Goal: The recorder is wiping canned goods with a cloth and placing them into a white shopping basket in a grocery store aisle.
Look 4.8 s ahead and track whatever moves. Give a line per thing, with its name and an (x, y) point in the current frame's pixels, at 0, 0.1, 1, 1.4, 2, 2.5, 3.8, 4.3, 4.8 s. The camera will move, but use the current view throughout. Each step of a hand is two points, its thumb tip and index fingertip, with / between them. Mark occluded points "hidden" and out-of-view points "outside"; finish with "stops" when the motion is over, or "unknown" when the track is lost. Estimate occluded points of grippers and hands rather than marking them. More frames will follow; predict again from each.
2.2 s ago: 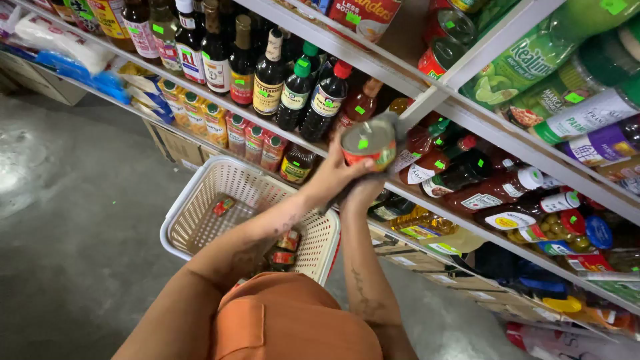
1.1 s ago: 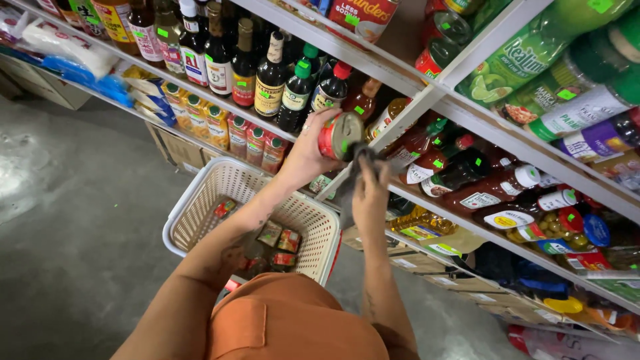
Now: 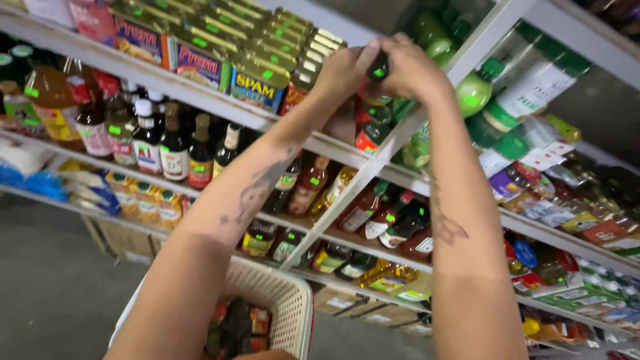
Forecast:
grey cleaning cloth: (236, 325) (236, 325) (236, 325) (236, 325) (236, 325) (251, 302) (268, 230) (275, 211) (299, 197)
red-labelled pull-tab can: (175, 302) (175, 302) (175, 302) (175, 302) (175, 302) (175, 302) (253, 222) (269, 180) (275, 185)
left hand: (376, 43)/(371, 57) (377, 30)/(373, 63) (400, 55)/(397, 78) (382, 55)/(382, 82) (258, 266)/(265, 264) (212, 296)/(204, 293) (264, 241)/(254, 198) (260, 190)/(268, 183) (264, 191)/(275, 183)
right hand: (373, 94)/(374, 41) (377, 98)/(370, 64) (368, 88)/(374, 82) (380, 75)/(380, 83) (270, 287)/(273, 277) (256, 336)/(252, 313) (257, 227)/(268, 198) (271, 206)/(294, 174) (305, 197)/(308, 182)

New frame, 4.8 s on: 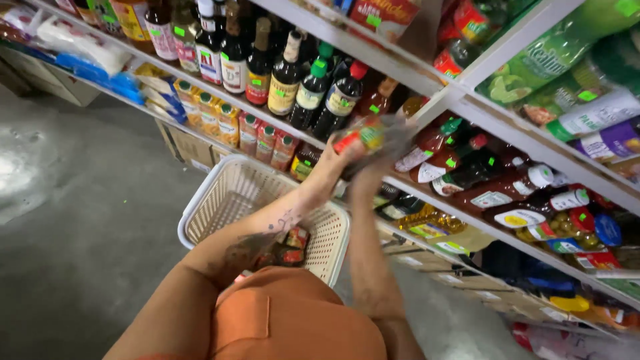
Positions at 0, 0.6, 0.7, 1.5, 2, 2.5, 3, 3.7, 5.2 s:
grey cleaning cloth: (380, 152) (394, 149) (367, 165) (366, 176) (384, 169) (384, 164) (377, 171) (378, 157) (351, 183)
red-labelled pull-tab can: (360, 137) (363, 148) (361, 133) (368, 140) (368, 150) (368, 156) (365, 155) (366, 142) (352, 140)
left hand: (349, 142)/(358, 132) (371, 175)/(361, 122) (369, 161)/(351, 120) (370, 170)/(359, 114) (371, 185)/(367, 125) (362, 148)/(373, 149) (368, 183)/(367, 125) (352, 132)/(374, 136) (353, 169)/(349, 113)
right hand: (386, 151)/(390, 136) (399, 139)/(392, 129) (382, 153)/(393, 135) (394, 158)/(377, 144) (404, 160)/(397, 148) (400, 150)/(395, 134) (382, 154)/(381, 142) (389, 147)/(404, 122) (367, 171)/(377, 153)

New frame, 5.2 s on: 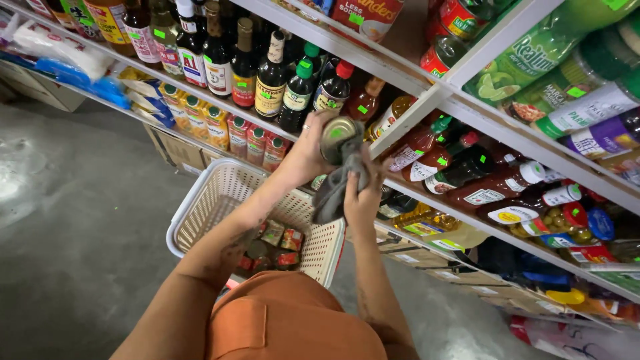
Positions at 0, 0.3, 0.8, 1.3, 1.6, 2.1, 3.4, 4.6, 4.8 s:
grey cleaning cloth: (340, 182) (343, 174) (364, 176) (338, 187) (383, 161) (362, 169) (358, 177) (367, 183) (362, 188)
red-labelled pull-tab can: (340, 139) (341, 134) (349, 143) (354, 139) (344, 145) (337, 137) (351, 148) (346, 135) (363, 154)
left hand: (343, 168)/(335, 111) (348, 161)/(336, 110) (353, 153)/(348, 125) (360, 158)/(343, 123) (356, 175)/(340, 118) (351, 164)/(333, 110) (349, 152)/(345, 133) (360, 163)/(340, 108) (370, 179)/(362, 124)
right hand: (357, 169)/(366, 150) (353, 163)/(360, 148) (385, 154)/(360, 134) (380, 160)/(359, 142) (402, 151)/(392, 145) (372, 165)/(371, 154) (383, 151)/(389, 128) (392, 178)/(386, 158) (391, 167)/(399, 147)

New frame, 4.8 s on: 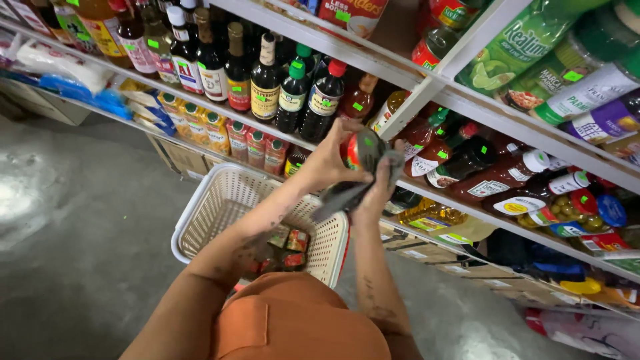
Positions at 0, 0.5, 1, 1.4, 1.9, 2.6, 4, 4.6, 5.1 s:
grey cleaning cloth: (362, 185) (348, 175) (364, 179) (379, 167) (365, 167) (373, 181) (365, 173) (351, 179) (361, 164)
red-labelled pull-tab can: (361, 151) (362, 140) (364, 143) (361, 151) (358, 157) (365, 154) (350, 150) (346, 150) (347, 161)
left hand: (369, 175)/(358, 121) (361, 146)/(365, 136) (352, 142)/(373, 140) (364, 174)/(352, 125) (351, 170)/(364, 131) (363, 157)/(351, 140) (354, 166)/(347, 122) (350, 161)/(343, 124) (353, 185)/(350, 135)
right hand: (390, 162)/(398, 142) (380, 163)/(369, 143) (353, 156)/(369, 136) (395, 147)/(387, 135) (372, 139)/(388, 130) (379, 149)/(372, 131) (367, 149)/(374, 150) (353, 166)/(358, 164) (355, 152)/(364, 147)

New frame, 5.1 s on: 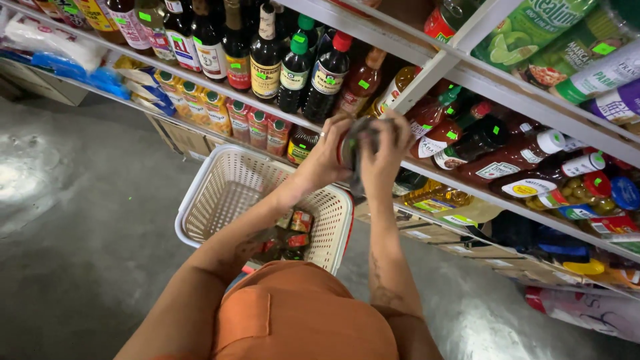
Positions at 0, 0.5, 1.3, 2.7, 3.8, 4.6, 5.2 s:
grey cleaning cloth: (364, 150) (377, 141) (362, 140) hidden (270, 188) (292, 225) (289, 235)
red-labelled pull-tab can: (349, 146) (357, 139) (349, 126) outside hidden hidden hidden
left hand: (355, 171)/(353, 119) (352, 142)/(349, 132) (344, 136)/(356, 124) outside unknown
right hand: (358, 137)/(367, 132) (381, 133)/(397, 119) (351, 150)/(366, 129) outside (394, 99)/(393, 89) (296, 242)/(294, 234) (293, 241)/(298, 233)

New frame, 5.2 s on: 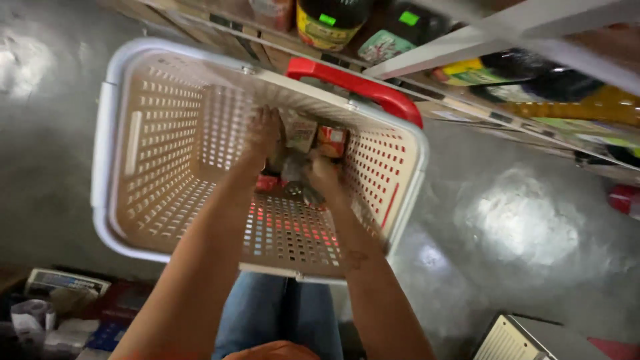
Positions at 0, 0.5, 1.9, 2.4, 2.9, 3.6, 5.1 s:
grey cleaning cloth: (297, 165) (367, 135) hidden hidden hidden hidden hidden
red-labelled pull-tab can: (272, 135) (413, 228) hidden hidden hidden hidden hidden
left hand: (276, 130)/(275, 106) (346, 139)/(361, 88) outside outside outside outside unknown
right hand: (304, 172)/(310, 158) (394, 104)/(404, 71) unknown

